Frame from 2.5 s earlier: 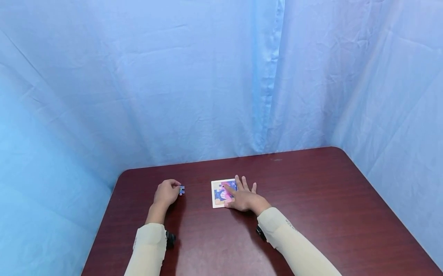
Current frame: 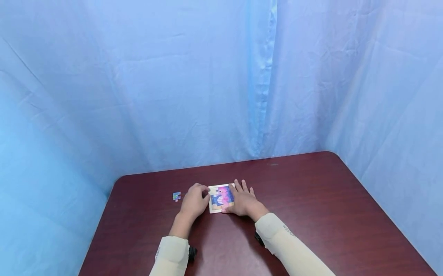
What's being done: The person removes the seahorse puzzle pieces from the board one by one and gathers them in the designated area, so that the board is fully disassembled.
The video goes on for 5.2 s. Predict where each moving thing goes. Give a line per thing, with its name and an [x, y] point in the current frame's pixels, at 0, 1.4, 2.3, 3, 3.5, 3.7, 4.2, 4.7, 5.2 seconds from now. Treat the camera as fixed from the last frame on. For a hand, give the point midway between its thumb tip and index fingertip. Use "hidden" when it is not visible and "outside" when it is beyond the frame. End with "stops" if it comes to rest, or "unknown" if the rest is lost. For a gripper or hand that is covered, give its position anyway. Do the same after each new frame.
pink puzzle piece: [222, 190] [223, 190] [222, 191] [222, 195] [222, 195] [222, 195] [219, 188] [214, 187] [206, 187]
left hand: [213, 192] [222, 190] [222, 191] [222, 193] [222, 194] [221, 194] [220, 192] [215, 188] [207, 186]

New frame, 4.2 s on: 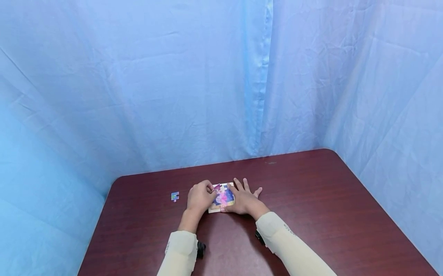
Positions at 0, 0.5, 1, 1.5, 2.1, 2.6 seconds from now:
pink puzzle piece: [217, 188] [212, 187] [204, 186] [195, 188] [187, 192] [186, 193]
left hand: [218, 191] [213, 187] [205, 186] [196, 187] [188, 190] [186, 192]

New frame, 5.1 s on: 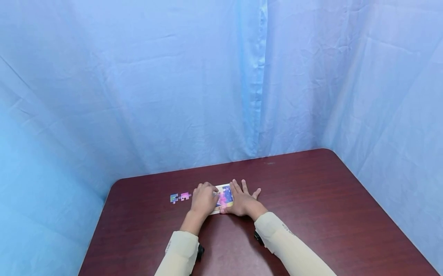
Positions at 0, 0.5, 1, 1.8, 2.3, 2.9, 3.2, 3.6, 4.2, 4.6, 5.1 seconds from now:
dark blue corner puzzle piece: [226, 189] [226, 190] [227, 189] [227, 187] [225, 187] [218, 187] [211, 185] [206, 185] [195, 187] [194, 191] [195, 192]
left hand: [222, 192] [227, 191] [227, 191] [227, 188] [226, 188] [219, 189] [213, 188] [206, 186] [198, 184] [197, 187] [197, 189]

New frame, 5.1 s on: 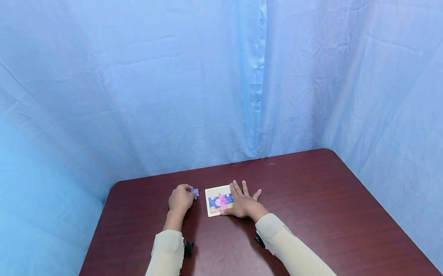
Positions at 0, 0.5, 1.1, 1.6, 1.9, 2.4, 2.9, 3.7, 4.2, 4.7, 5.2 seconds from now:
left hand: [197, 190] [197, 189] [211, 195] [216, 197] [216, 198] [216, 199] [216, 199] [216, 199] [216, 200] stops

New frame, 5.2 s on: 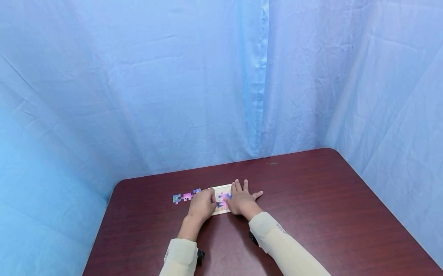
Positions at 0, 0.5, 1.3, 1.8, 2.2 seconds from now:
blue puzzle piece with a pale tab: [214, 199] [214, 198] [206, 200] [197, 206] [191, 207]
left hand: [219, 202] [218, 198] [210, 199] [202, 203] [196, 205]

